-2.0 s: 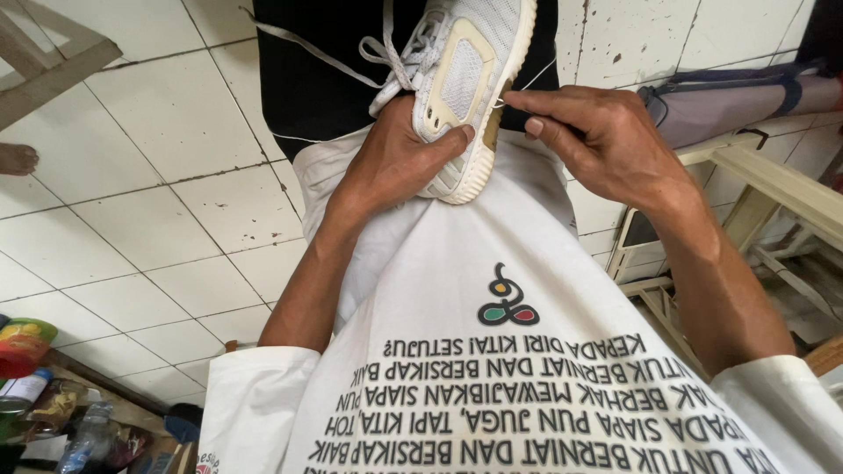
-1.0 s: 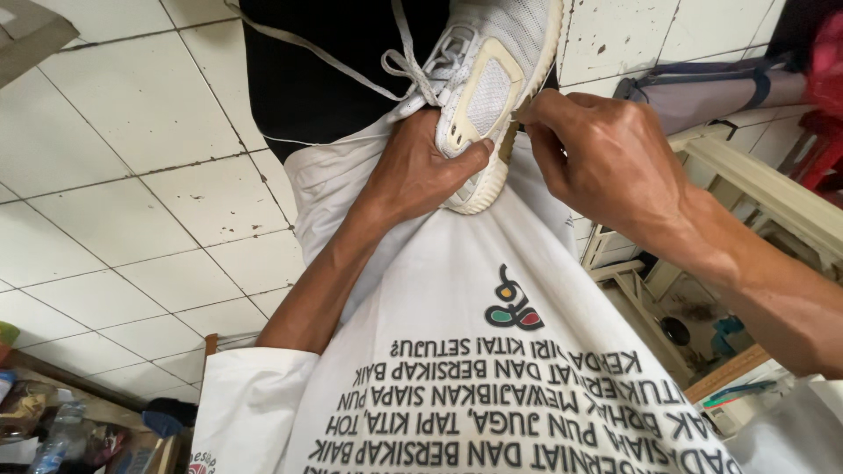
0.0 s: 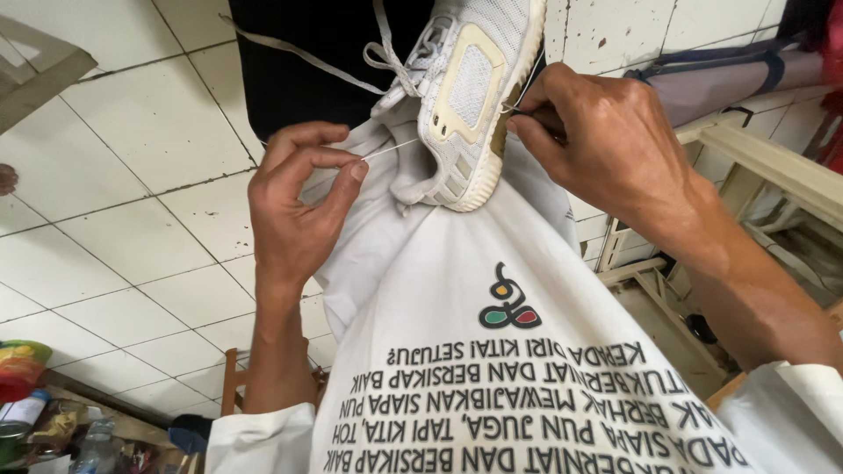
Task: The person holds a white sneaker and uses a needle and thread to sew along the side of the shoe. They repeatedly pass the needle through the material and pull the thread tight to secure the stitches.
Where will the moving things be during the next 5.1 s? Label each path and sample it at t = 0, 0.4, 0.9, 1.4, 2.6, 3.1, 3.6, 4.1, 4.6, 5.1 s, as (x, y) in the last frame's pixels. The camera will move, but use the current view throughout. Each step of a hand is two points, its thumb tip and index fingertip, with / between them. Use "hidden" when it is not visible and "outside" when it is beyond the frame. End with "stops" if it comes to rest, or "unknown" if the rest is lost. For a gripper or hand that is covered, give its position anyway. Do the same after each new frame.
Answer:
white sneaker: (472, 84) (473, 82) (487, 85) (458, 83) (446, 82) (444, 82) (458, 85) (436, 73) (437, 70) (428, 73)
stitching awl with dark handle: (543, 118) (550, 118) (557, 117) (524, 106) (524, 111) (518, 117) (564, 126) (563, 121) (553, 111) (530, 116)
white sewing thread: (389, 147) (412, 141) (520, 107) (494, 102) (503, 92) (496, 98) (522, 110) (502, 93) (498, 89) (484, 96)
left hand: (360, 163)/(356, 166) (396, 138)/(413, 138) (442, 129)/(438, 149) (443, 140)/(428, 159) (429, 129)/(433, 138) (411, 135)/(409, 146) (441, 122)/(431, 127) (405, 116)/(396, 129) stops
right hand: (518, 119)/(534, 109) (525, 117)/(539, 106) (535, 119)/(542, 110) (517, 103)/(529, 94) (493, 104)/(531, 112) (499, 115)/(526, 127) (557, 130)/(544, 155) (537, 112)/(525, 105) (528, 100)/(533, 104) (492, 110)/(499, 118)

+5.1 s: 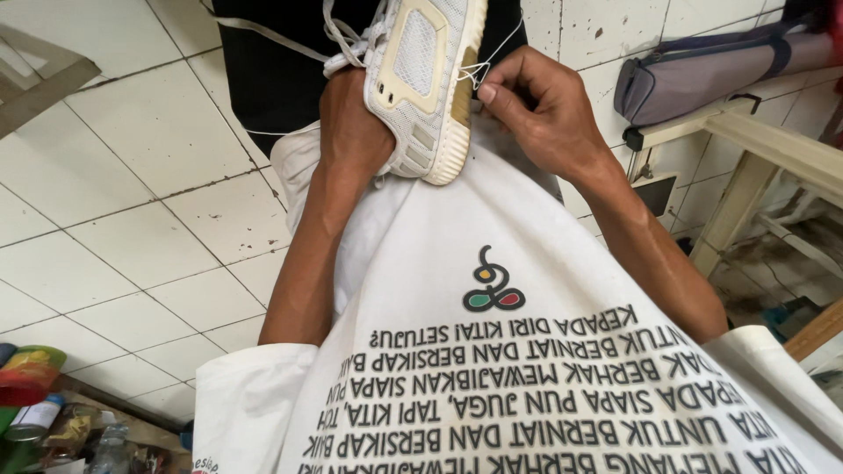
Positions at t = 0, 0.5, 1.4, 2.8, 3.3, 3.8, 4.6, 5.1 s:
white sneaker: (419, 53) (429, 43) (429, 79) hidden hidden (415, 42) (403, 71) (399, 67)
stitching awl with dark handle: (522, 92) (580, 87) hidden hidden hidden hidden (567, 93) (510, 84)
white sewing thread: (474, 72) (498, 62) (559, 94) (328, 120) (324, 130) (480, 22) (476, 88) (459, 76)
left hand: (393, 93)/(383, 108) (403, 67)/(392, 76) (403, 97)/(394, 109) (293, 143)/(314, 122) (280, 157)/(301, 141) (340, 86)/(362, 71) (410, 112)/(425, 85) (411, 104)/(425, 73)
right hand: (483, 87)/(490, 95) (532, 75)/(537, 77) (807, 85)/(781, 124) unknown

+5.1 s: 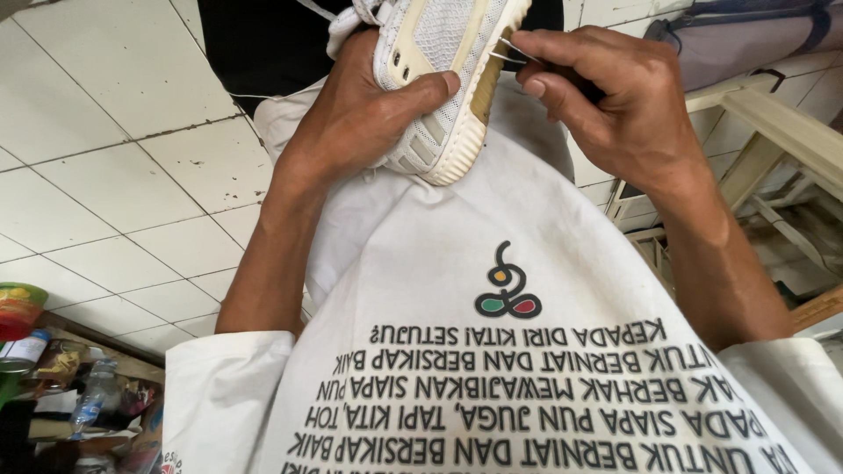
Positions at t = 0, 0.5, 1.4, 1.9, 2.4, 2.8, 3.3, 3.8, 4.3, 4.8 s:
white sneaker: (445, 34) (461, 40) (489, 45) (486, 56) (481, 46) (476, 38) (482, 38) (483, 41) (484, 36) (491, 48)
stitching awl with dark handle: (564, 75) (575, 87) (558, 89) (547, 91) (556, 88) (557, 79) (561, 78) (566, 73) (570, 67) (546, 64)
white sewing thread: (507, 55) (520, 66) (521, 72) (517, 79) (524, 70) (387, 90) (530, 60) (526, 57) (527, 54) (534, 55)
left hand: (454, 80)/(471, 46) (465, 84)/(481, 59) (484, 98)/(458, 101) (483, 110)/(452, 123) (464, 151)/(428, 117) (350, 99)/(348, 108) (427, 86)/(453, 102) (466, 76)/(452, 101) (466, 79)/(472, 69) (483, 77)/(461, 85)
right hand: (529, 77)/(521, 32) (540, 80)/(532, 44) (553, 68)/(548, 72) (538, 79)/(534, 77) (539, 88)/(557, 70) (535, 83)/(552, 64) (539, 79)/(552, 68) (537, 72)/(542, 62) (537, 65)/(545, 56) (533, 66)/(547, 67)

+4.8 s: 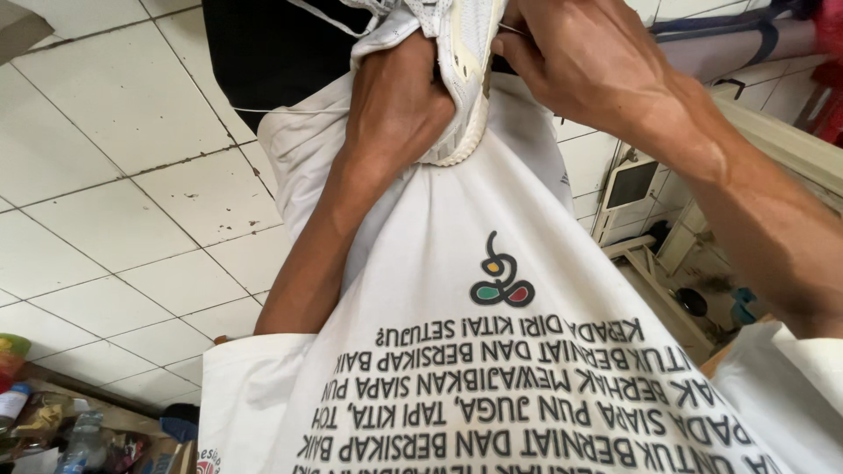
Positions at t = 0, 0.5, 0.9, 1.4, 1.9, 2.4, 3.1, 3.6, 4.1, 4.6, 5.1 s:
white sneaker: (461, 29) (465, 14) (439, 6) (427, 10) (431, 6) (432, 45) (462, 22) (479, 12) (508, 28) outside outside
stitching awl with dark handle: (524, 34) (557, 34) (524, 43) (511, 29) (499, 24) (549, 42) (625, 69) (604, 56) (606, 89) (574, 57) (555, 23)
white sewing thread: (507, 28) (529, 16) (492, 26) (487, 21) (485, 18) (492, 70) (528, 49) (543, 41) (560, 69) outside (491, 4)
left hand: (457, 62)/(437, 73) (458, 49)/(451, 54) (384, 82)/(394, 85) (377, 86)/(379, 97) (409, 72)/(400, 79) (422, 59)/(421, 60) (423, 56)/(404, 73) (426, 69)/(452, 57) (495, 114)/(481, 66) (468, 108)/(445, 49) (426, 104)/(405, 138)
right hand: (511, 39)/(526, 38) (498, 31)/(541, 14) (492, 37)/(530, 56) (521, 31)/(515, 48) (503, 15)/(504, 46) (504, 84)/(498, 111) (604, 57)/(595, 54) (560, 41)/(555, 34) (563, 80)/(568, 74) (530, 51)/outside (514, 12)/(524, 32)

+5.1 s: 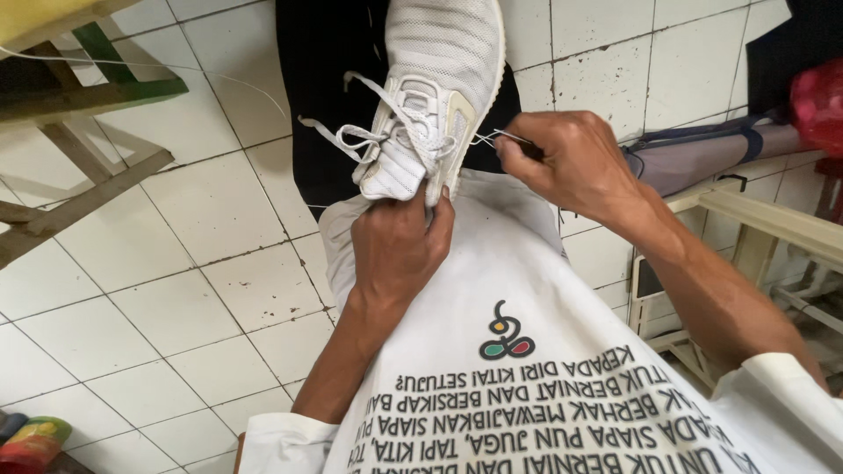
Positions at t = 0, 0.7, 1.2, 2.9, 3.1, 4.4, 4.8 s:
white sneaker: (435, 105) (438, 124) (448, 161) (417, 168) (412, 172) (459, 156) (473, 157)
stitching awl with dark handle: (529, 149) (530, 145) (699, 185) hidden hidden hidden (542, 164)
white sewing thread: (487, 137) (488, 137) (570, 183) (353, 190) (355, 207) hidden (513, 162)
left hand: (443, 188)/(428, 210) (444, 188)/(431, 157) (450, 208)/(441, 168) (299, 166)/(312, 189) (301, 185)/(299, 199) (431, 210)/(441, 184) (482, 190)/(484, 178)
right hand: (502, 142)/(510, 154) (509, 130)/(505, 135) (679, 177)/(681, 182) (450, 122)/(484, 128) (440, 128)/(479, 133) unknown

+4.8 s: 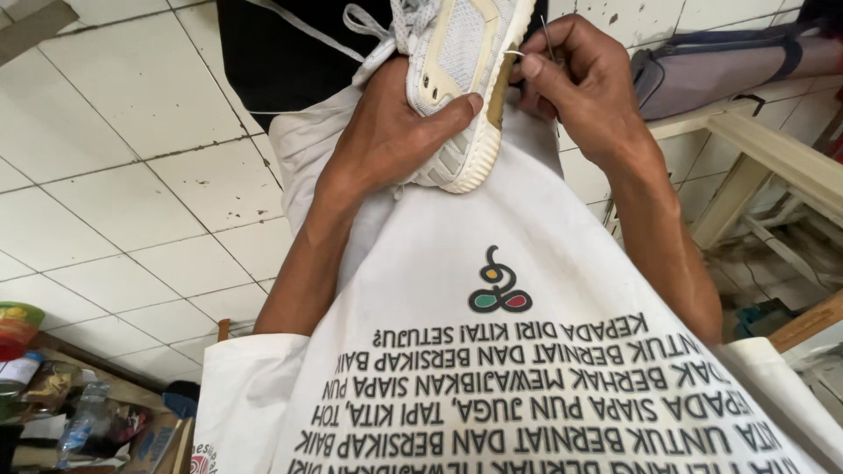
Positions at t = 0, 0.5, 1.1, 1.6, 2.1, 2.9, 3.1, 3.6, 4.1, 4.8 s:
white sneaker: (462, 47) (473, 57) (450, 55) (449, 57) (447, 55) (444, 57) (444, 56) (465, 56) (486, 61) (470, 72)
stitching awl with dark handle: (555, 58) (563, 72) (576, 94) (567, 87) (566, 86) (565, 85) (567, 85) (582, 94) (585, 94) (541, 95)
white sewing thread: (515, 53) (520, 64) (511, 55) (504, 57) (501, 55) (500, 56) (500, 56) (515, 54) (531, 69) (514, 82)
left hand: (474, 101)/(475, 80) (479, 111)/(462, 113) (462, 99)/(465, 70) (460, 100)/(464, 70) (459, 100)/(463, 78) (457, 101)/(463, 72) (457, 100)/(460, 71) (467, 104)/(453, 107) (482, 108)/(459, 118) (472, 117)/(473, 102)
right hand: (523, 59)/(530, 56) (526, 68)/(541, 70) (545, 93)/(539, 46) (537, 84)/(520, 46) (531, 84)/(518, 44) (529, 80)/(516, 44) (532, 78)/(517, 43) (541, 84)/(533, 55) (560, 77)/(548, 69) (545, 81)/(526, 80)

